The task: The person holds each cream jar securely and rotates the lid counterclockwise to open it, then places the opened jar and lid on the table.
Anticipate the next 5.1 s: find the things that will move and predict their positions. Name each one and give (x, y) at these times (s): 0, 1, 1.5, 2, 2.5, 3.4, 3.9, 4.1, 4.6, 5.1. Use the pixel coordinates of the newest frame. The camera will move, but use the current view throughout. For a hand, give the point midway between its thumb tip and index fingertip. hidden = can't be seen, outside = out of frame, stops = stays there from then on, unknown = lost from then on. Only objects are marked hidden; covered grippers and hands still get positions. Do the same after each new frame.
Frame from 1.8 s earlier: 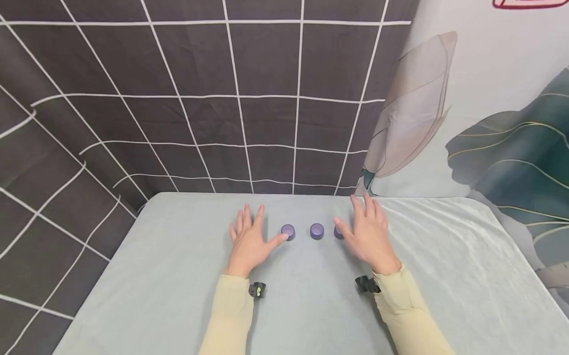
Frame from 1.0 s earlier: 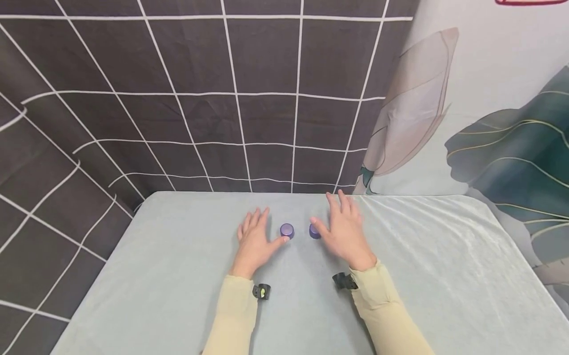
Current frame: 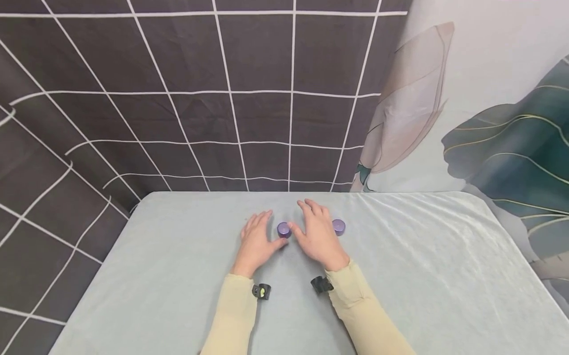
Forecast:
right hand: (298, 213) (289, 223) (286, 226) (285, 227) (285, 227) (286, 223) (287, 221) stops

